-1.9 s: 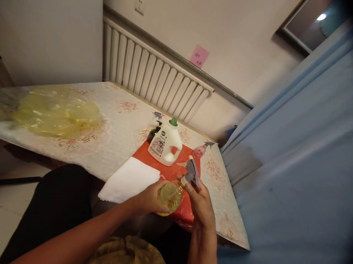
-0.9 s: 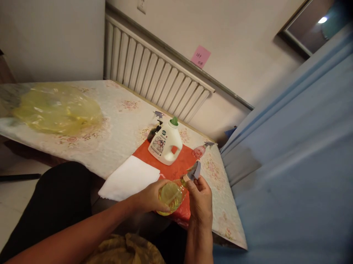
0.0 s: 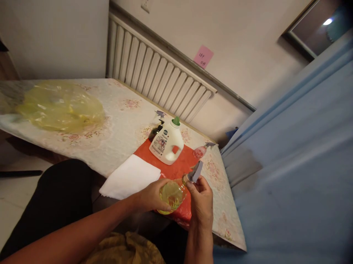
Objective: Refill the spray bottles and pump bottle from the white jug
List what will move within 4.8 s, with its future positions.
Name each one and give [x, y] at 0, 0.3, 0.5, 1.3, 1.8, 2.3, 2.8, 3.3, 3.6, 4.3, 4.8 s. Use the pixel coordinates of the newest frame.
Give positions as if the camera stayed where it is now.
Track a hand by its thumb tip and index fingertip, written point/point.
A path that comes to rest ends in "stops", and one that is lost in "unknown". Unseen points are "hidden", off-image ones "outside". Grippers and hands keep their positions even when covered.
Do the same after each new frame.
yellow spray bottle with grey trigger: [175, 193] [175, 193] [175, 192] [174, 192] [173, 192] [173, 192] [172, 191] [172, 191] [171, 188] [171, 188] [173, 200]
left hand: [170, 211]/[175, 187] [170, 210]/[175, 187] [171, 209]/[175, 186] [170, 210]/[175, 187] [169, 210]/[175, 186] [169, 208]/[174, 185] [169, 207]/[174, 184] [171, 207]/[174, 183] [169, 204]/[173, 181] [169, 204]/[171, 182] [168, 219]/[177, 193]
right hand: [186, 180]/[188, 176] [184, 179]/[187, 174] [187, 179]/[186, 173] [186, 180]/[188, 173] [185, 180]/[184, 175] [184, 177]/[182, 178] [183, 177]/[183, 178] [183, 176]/[182, 176] [183, 189]/[183, 182] [193, 189]/[195, 190] [190, 189]/[189, 181]

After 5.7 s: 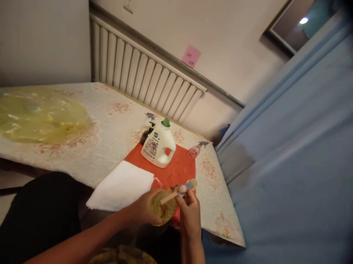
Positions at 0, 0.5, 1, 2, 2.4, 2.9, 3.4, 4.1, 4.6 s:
yellow spray bottle with grey trigger: [166, 204] [171, 195] [182, 192] [196, 159] stops
left hand: [163, 224]/[170, 197] [169, 211]/[172, 183] [163, 201]/[164, 180] [138, 170]/[139, 170] [137, 171]/[139, 169] [138, 171]/[138, 169] [137, 171]/[139, 169] [137, 170]/[139, 171] [135, 172]/[137, 172]
right hand: [176, 193]/[176, 187] [169, 202]/[171, 187] [182, 192]/[187, 183] [196, 157]/[200, 154] [195, 155]/[199, 153] [194, 154]/[199, 153] [194, 155]/[198, 153] [185, 165]/[185, 164] [135, 202]/[131, 188]

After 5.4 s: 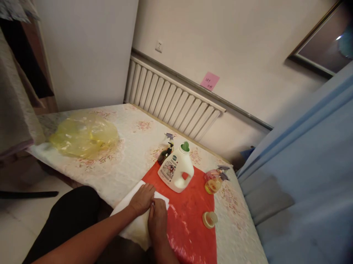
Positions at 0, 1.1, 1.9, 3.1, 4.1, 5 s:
dark brown pump bottle: [163, 157] [163, 157] [163, 156] [154, 161] [158, 177] [159, 176]
black pump head with tube: [170, 147] [170, 147] [170, 147] [153, 149] [164, 168] [165, 168]
left hand: [152, 194]/[153, 195] [151, 195]/[154, 195] [162, 157]/[163, 152] [155, 160]/[154, 153] [157, 184]/[156, 166] [158, 180]/[158, 168]
right hand: [155, 205]/[151, 202] [155, 203]/[150, 203] [155, 204]/[149, 203] [154, 204]/[149, 203] [155, 204]/[150, 201] [158, 172]/[166, 169]

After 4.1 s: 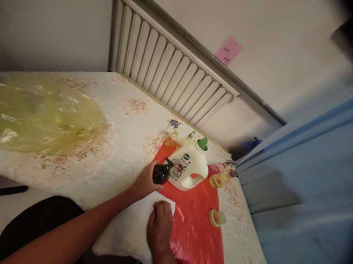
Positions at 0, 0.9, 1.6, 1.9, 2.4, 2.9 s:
black pump head with tube: [169, 164] [169, 167] [170, 169] [174, 168] [190, 169] [195, 175]
right hand: [158, 211]/[153, 208] [163, 173]/[172, 168] [163, 168]/[169, 164] [168, 168]/[174, 159] [185, 167]/[194, 162] [192, 173]/[198, 170]

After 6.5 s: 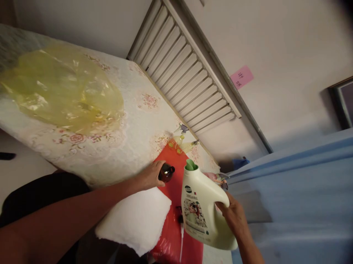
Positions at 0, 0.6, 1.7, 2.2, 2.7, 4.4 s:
white jug with green spout: [205, 209] [204, 217] [205, 216] [206, 216] stops
right hand: [217, 199]/[216, 197] [216, 205]/[215, 207] [215, 200]/[213, 200] [216, 199]/[214, 199] [217, 199]/[213, 196] [217, 198]/[213, 195]

